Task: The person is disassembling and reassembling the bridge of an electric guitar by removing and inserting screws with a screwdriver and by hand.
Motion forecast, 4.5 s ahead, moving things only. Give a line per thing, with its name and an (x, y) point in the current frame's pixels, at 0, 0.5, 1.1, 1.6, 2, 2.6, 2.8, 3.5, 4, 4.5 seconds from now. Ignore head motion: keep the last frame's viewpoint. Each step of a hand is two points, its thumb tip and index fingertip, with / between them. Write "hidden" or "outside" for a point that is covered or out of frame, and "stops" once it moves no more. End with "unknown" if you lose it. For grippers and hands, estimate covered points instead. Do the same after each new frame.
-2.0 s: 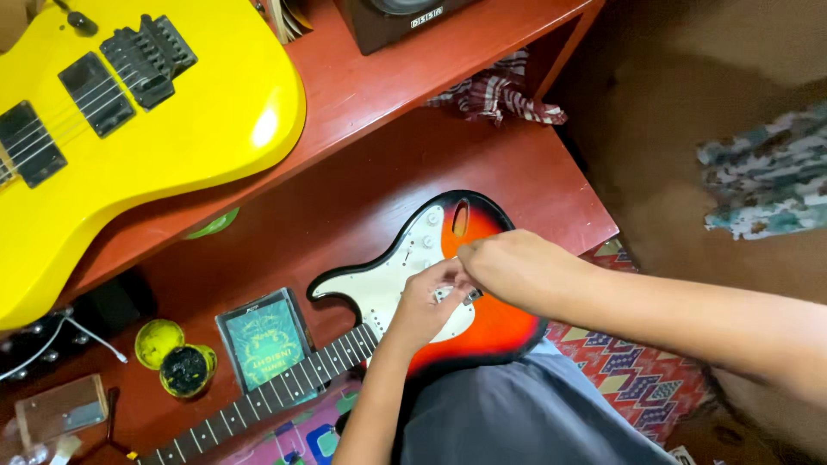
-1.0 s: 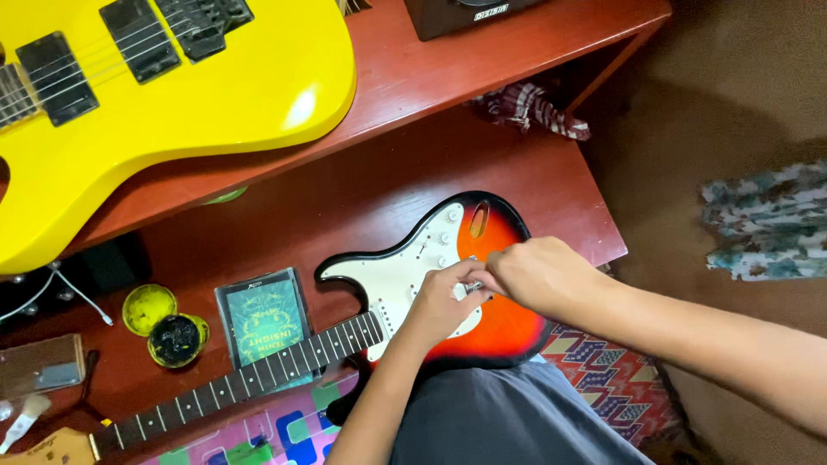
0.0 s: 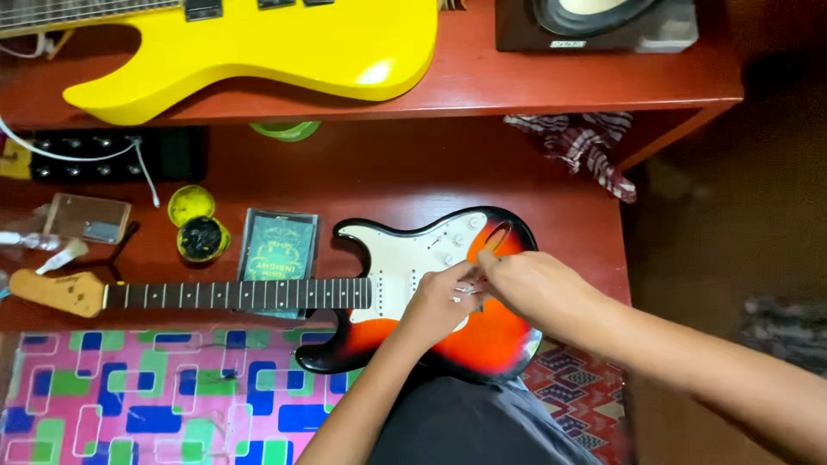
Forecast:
red-handled screwdriver: hidden hidden hidden (506, 289) (485, 309) (262, 337) (234, 346) (116, 329) outside outside
left hand: (477, 295)/(489, 282) (478, 288)/(500, 277) (486, 289)/(496, 277) (492, 298)/(502, 286) (473, 312)/(491, 301) (237, 351)/(257, 350) (221, 360)/(236, 368) (86, 354)/(106, 354) outside outside
right hand: (486, 292)/(495, 283) (498, 276)/(505, 269) (503, 286)/(515, 288) (505, 303)/(501, 290) (480, 321)/(484, 306) (251, 322)/(266, 342) (235, 334)/(250, 352) (96, 321)/(113, 337) outside outside

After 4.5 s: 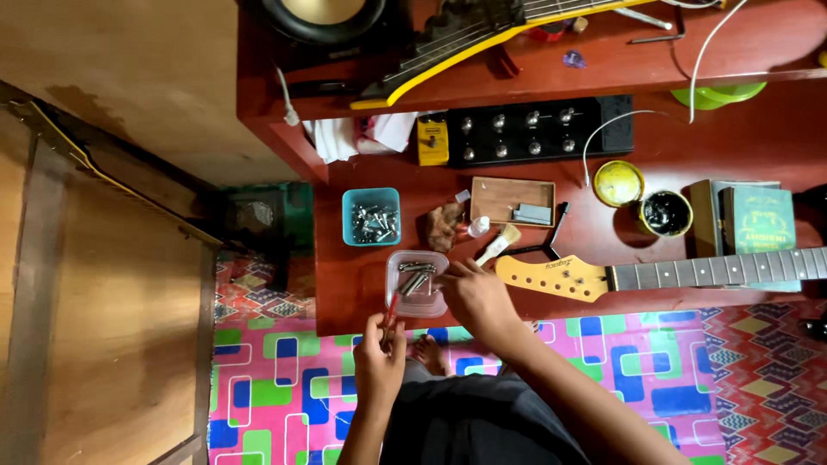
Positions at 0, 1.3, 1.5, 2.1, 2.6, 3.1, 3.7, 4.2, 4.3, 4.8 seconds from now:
red-handled screwdriver: (392, 311) (419, 297) (513, 297) outside outside outside outside outside outside outside
small metal screw: hidden (460, 310) (542, 331) outside outside outside outside hidden hidden hidden
left hand: (402, 328)/(395, 322) (437, 318)/(432, 315) (540, 321)/(538, 319) outside outside outside outside outside outside outside
right hand: (446, 291)/(441, 286) (470, 320)/(468, 315) (550, 334)/(552, 336) outside outside outside outside outside outside outside

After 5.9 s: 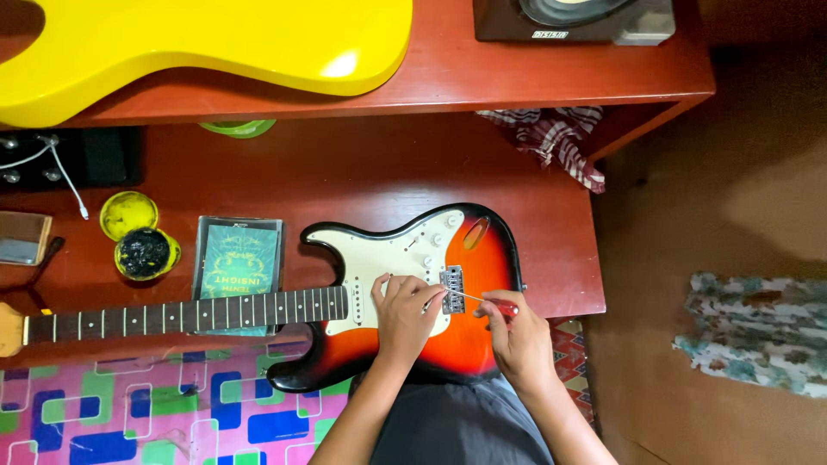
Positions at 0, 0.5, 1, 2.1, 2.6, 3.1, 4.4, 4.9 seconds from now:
red-handled screwdriver: (499, 306) (495, 300) (496, 297) (478, 274) (488, 274) (473, 269) (487, 272) (476, 273)
left hand: (443, 293)/(444, 293) (443, 293)/(444, 293) (443, 293)/(443, 293) (487, 285)/(495, 269) (483, 286)/(490, 270) (486, 289)/(493, 276) (481, 282)/(493, 274) (476, 287)/(485, 283)
right hand: (488, 304)/(487, 297) (487, 300)/(486, 295) (487, 297)/(487, 293) (478, 290)/(475, 282) (500, 290)/(490, 257) (491, 290)/(501, 282) (496, 282)/(504, 273) (485, 288)/(490, 269)

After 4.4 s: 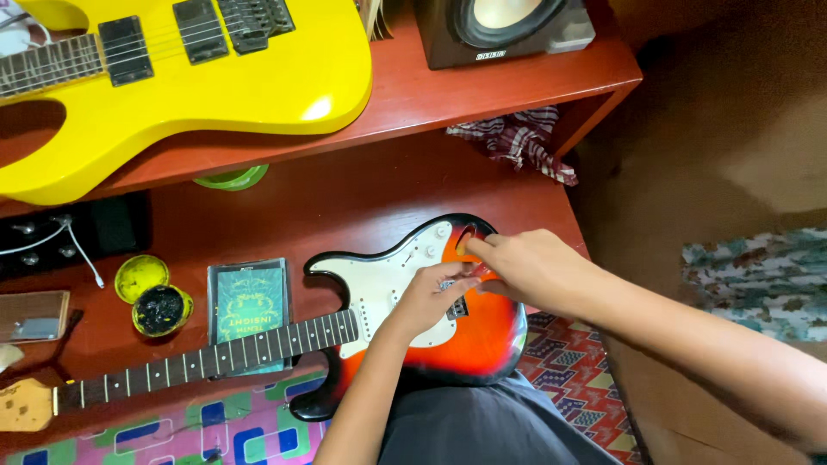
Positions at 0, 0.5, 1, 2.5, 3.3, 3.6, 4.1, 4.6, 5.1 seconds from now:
left hand: (473, 281)/(483, 272) (470, 286)/(478, 281) (460, 286)/(472, 278) (466, 294)/(479, 284) (466, 290)/(469, 281) (468, 289)/(478, 281) (464, 292)/(472, 284) (470, 288)/(475, 283) (474, 291)/(480, 279)
right hand: (486, 277)/(492, 268) (478, 285)/(479, 267) (482, 289)/(484, 277) (484, 294)/(484, 283) (459, 277)/(487, 275) (481, 278)/(474, 269) (480, 279)/(471, 272) (477, 286)/(469, 271) (481, 282)/(474, 265)

